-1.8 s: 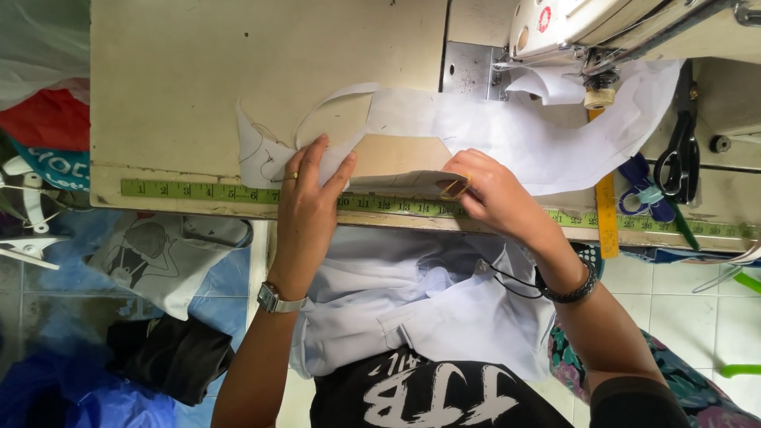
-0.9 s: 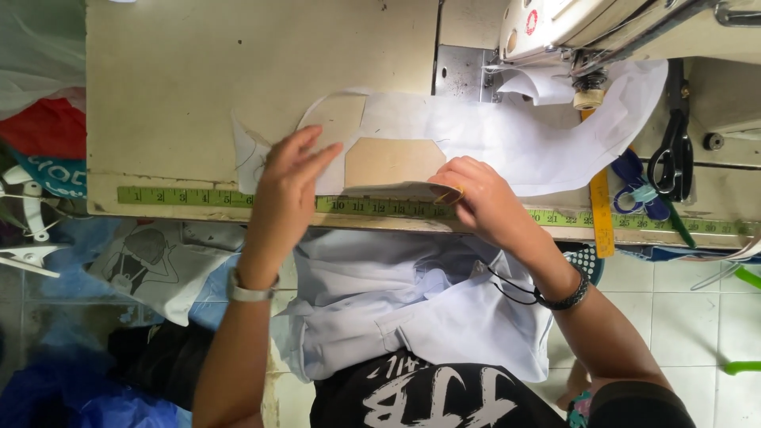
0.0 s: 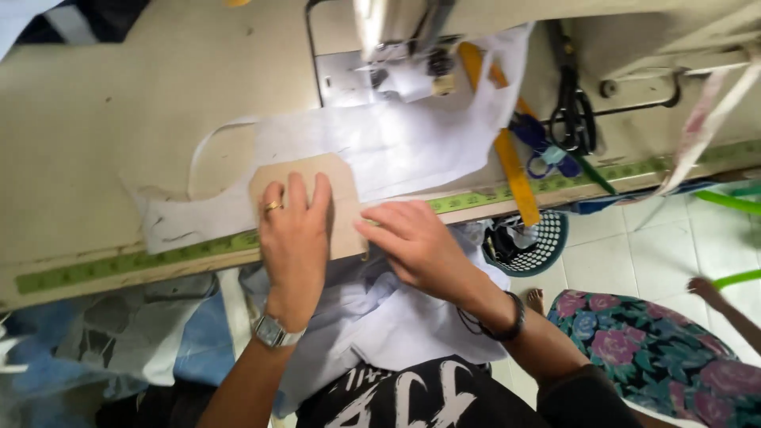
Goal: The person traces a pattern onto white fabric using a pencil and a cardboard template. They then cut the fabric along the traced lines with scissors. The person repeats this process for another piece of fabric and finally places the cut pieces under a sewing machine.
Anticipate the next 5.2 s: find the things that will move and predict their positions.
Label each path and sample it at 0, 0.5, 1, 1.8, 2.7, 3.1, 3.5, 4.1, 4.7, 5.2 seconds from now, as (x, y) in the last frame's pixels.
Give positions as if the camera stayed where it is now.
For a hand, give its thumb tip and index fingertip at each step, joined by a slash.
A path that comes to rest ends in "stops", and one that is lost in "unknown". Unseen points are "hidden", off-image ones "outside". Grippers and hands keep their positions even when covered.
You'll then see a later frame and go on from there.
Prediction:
yellow pencil: hidden hidden hidden (397, 195) (387, 199) (395, 233) (382, 194) (385, 190) (371, 185) (384, 182)
long white fabric remnant: (375, 149) (375, 149) (375, 149) (375, 149) (375, 149) (375, 149) (375, 149) (375, 149) (355, 144) (344, 151)
left hand: (311, 196)/(319, 178) (285, 201)/(314, 171) (290, 207)/(313, 175) (326, 204)/(332, 170) (326, 209)/(334, 172) (326, 210)/(334, 173) (326, 209)/(334, 172) (327, 213)/(335, 172) (328, 223)/(338, 181) (330, 223)/(335, 181)
right hand: (384, 240)/(356, 225) (590, 161)/(591, 153) (536, 30)/(536, 47) (373, 189)/(382, 190) (362, 190)/(368, 193) (369, 220)/(378, 225) (357, 184)/(365, 190) (361, 179)/(369, 184) (344, 176)/(351, 179) (358, 177)/(365, 177)

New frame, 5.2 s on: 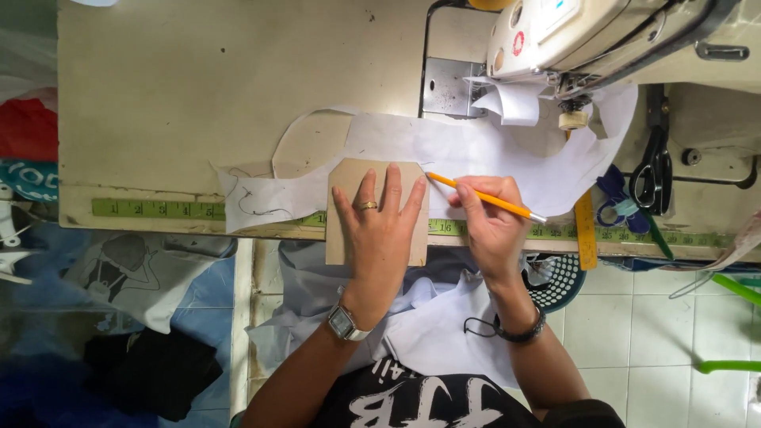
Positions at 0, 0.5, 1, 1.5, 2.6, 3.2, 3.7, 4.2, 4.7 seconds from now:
brown cardboard template: (377, 212) (376, 211) (374, 212) (372, 211) (364, 217) (364, 220) (366, 222) (379, 210) (352, 23)
yellow pencil: (485, 197) (479, 172) (453, 158) (411, 145) (396, 142) (364, 164) (384, 134) (461, 174) (458, 195)
left hand: (401, 221)/(424, 183) (402, 220)/(422, 184) (404, 208)/(417, 189) (411, 214)/(412, 197) (413, 217)/(407, 197) (404, 222)/(401, 200) (408, 217)/(408, 192) (395, 252)/(419, 220) (381, 95)/(381, 17)
right hand: (459, 186)/(467, 188) (450, 162)/(457, 167) (419, 151)/(424, 157) (374, 146)/(384, 146) (351, 149)/(363, 154) (318, 186)/(331, 183) (334, 147)/(344, 143) (460, 192)/(450, 177) (469, 222)/(464, 193)

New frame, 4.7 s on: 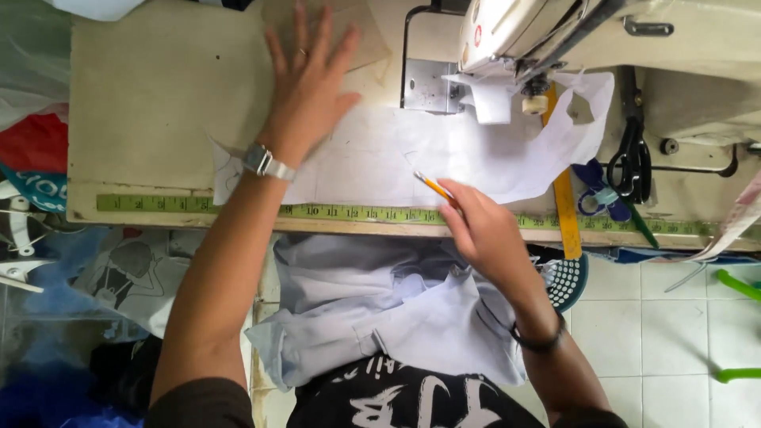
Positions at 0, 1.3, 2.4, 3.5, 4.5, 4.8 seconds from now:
yellow pencil: (441, 191) (510, 184) stops
large black tailor scissors: (631, 140) (659, 188) (423, 281) (412, 267) (409, 256) (409, 257)
long white fabric remnant: (440, 155) (440, 155) (405, 139) stops
left hand: (359, 97)/(355, 26) (367, 168)/(378, 149) (366, 160)/(371, 132) (364, 160)/(366, 133) stops
right hand: (442, 210)/(437, 183) (668, 246)/(656, 235) (419, 322)/(425, 358) (400, 305)/(409, 329) (396, 298)/(408, 321) (397, 299)/(410, 324)

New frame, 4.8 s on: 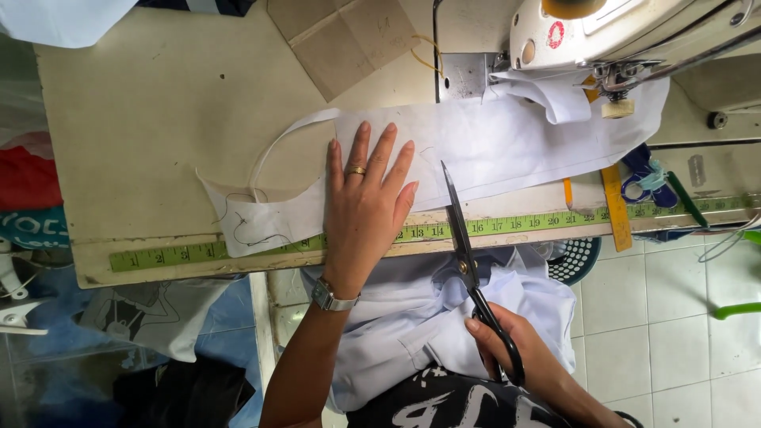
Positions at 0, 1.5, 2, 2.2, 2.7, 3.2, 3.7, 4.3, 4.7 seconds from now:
large black tailor scissors: (468, 271) (509, 226) (506, 223) (506, 221) (500, 209) (495, 209) (481, 199) (467, 193) (458, 188)
long white fabric remnant: (458, 145) (470, 135) (468, 133) (468, 130) (461, 147) (454, 156) (447, 150) (446, 145) (445, 140)
left hand: (415, 180)/(412, 147) (420, 187)/(407, 144) (421, 186)/(407, 145) (407, 183)/(402, 172) (393, 236)/(391, 195) (381, 240)/(384, 200) stops
right hand: (466, 322)/(482, 345) (533, 275)/(556, 287) (530, 270)/(567, 274) (530, 269)/(559, 278) (529, 254)/(551, 261) (526, 253)/(560, 251) (516, 243)/(542, 241) (499, 239)/(530, 233) (490, 234)/(521, 229)

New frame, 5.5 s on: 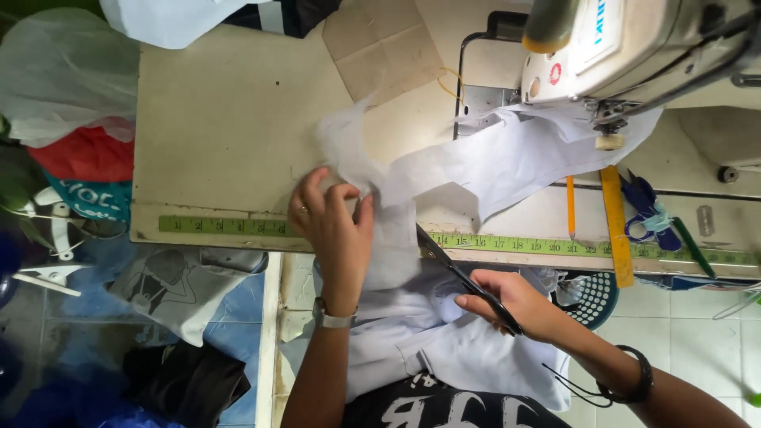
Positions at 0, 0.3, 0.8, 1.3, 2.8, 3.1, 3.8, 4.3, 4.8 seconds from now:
large black tailor scissors: (458, 273) (466, 275) (465, 309) (476, 307) (501, 304) (501, 303) (485, 287) (484, 297) (663, 312)
long white fabric remnant: (487, 164) (514, 174) stops
white pocket-shaped fabric piece: (386, 238) (320, 223) (361, 238) (406, 244) (416, 287) (414, 286) (407, 264) (393, 200) (309, 214)
left hand: (369, 200)/(353, 198) (292, 214)/(272, 211) (355, 248)/(346, 218) (401, 256)/(404, 225) (421, 258)/(447, 256) (421, 257)/(447, 254) (420, 243)/(441, 238) (371, 196)/(376, 152) (298, 251)/(256, 211)
right hand: (457, 302)/(476, 309) (487, 328)/(506, 335) (475, 366)/(494, 365) (478, 359)/(502, 361) (507, 357)/(528, 357) (505, 357)/(529, 357) (491, 341)/(516, 345) (497, 350)/(525, 356) (643, 352)/(654, 354)

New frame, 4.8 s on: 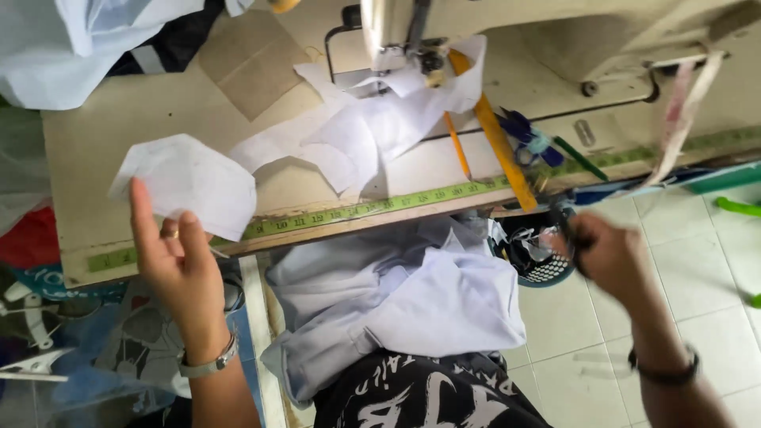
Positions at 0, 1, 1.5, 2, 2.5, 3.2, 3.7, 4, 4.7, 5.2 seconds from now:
large black tailor scissors: (554, 204) (531, 82) stops
long white fabric remnant: (375, 128) (375, 128) (375, 128) (375, 128) (381, 135) (396, 111) (305, 149) (288, 147) (286, 147) (285, 141)
white pocket-shaped fabric piece: (188, 184) (469, 183) (579, 70) (534, 235) (470, 211) (331, 159) (294, 155) (287, 160) (281, 168) (278, 167)
left hand: (186, 217)/(135, 189) (435, 183)/(446, 156) (358, 181)/(360, 173) (419, 186)/(431, 168) (480, 94)/(487, 53) (325, 196)/(316, 181) (238, 189)/(241, 177) (233, 181)/(238, 164) (233, 180)/(236, 162) (242, 185)/(238, 167)
right hand: (548, 244)/(560, 244) (473, 217)/(466, 203) (582, 82)/(604, 67) (539, 241)/(541, 244) (652, 237)/(672, 233) (363, 144)/(363, 137) (328, 143)/(332, 136) (323, 149)/(328, 143) (316, 151)/(323, 150) (308, 148)/(319, 152)

